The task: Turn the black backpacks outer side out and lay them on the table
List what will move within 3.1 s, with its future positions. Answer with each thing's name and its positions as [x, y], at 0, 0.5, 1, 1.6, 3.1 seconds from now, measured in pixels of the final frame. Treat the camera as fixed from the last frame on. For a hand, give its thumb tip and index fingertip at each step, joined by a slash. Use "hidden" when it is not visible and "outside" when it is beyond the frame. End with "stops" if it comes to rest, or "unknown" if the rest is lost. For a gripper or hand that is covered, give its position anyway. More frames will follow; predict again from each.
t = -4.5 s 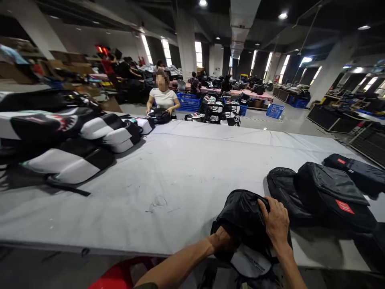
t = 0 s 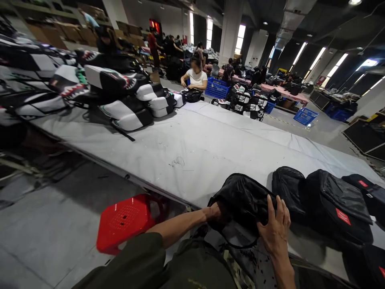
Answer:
right hand: [262, 215]/[266, 197] [263, 219]/[267, 198] [263, 223]/[267, 205] stops

